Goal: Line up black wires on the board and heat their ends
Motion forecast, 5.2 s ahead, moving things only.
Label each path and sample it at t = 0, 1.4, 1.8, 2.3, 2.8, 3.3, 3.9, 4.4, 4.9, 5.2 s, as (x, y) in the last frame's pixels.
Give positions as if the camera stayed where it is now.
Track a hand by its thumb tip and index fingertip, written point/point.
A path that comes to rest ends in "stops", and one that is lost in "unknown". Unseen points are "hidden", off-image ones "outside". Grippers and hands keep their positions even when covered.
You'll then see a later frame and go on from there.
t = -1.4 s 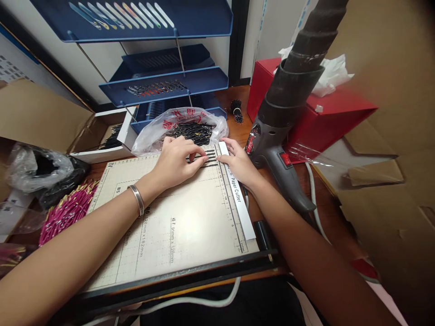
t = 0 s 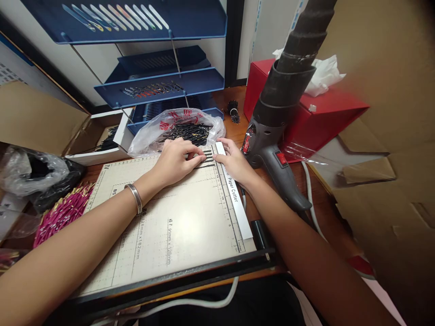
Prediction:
left hand: (205, 157)/(203, 160) (205, 157)/(204, 160) (205, 157)/(203, 160) (205, 157)/(203, 160) (203, 152)/(201, 155) (204, 154)/(202, 156) (203, 154)/(202, 156) stops

